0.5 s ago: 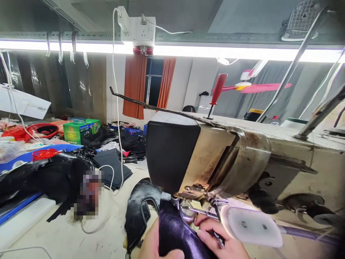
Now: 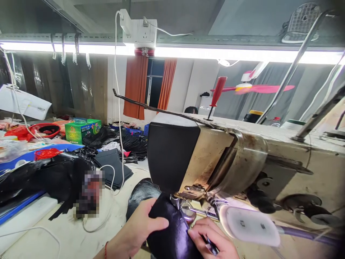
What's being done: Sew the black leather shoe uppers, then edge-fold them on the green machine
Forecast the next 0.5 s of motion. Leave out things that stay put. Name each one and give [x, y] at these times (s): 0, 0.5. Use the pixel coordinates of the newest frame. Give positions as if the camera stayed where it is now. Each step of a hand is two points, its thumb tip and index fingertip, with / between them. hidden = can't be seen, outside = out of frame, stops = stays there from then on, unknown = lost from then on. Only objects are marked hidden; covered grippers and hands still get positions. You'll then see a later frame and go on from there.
left hand: [169, 223]/[172, 207] [181, 237]/[173, 229]

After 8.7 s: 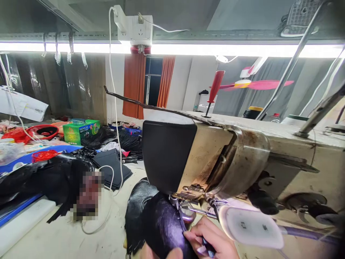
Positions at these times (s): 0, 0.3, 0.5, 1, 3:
black leather shoe upper: hidden [169, 228] [175, 226] [178, 240] outside
small metal thread snips: hidden [213, 242] [212, 235] [205, 238] hidden

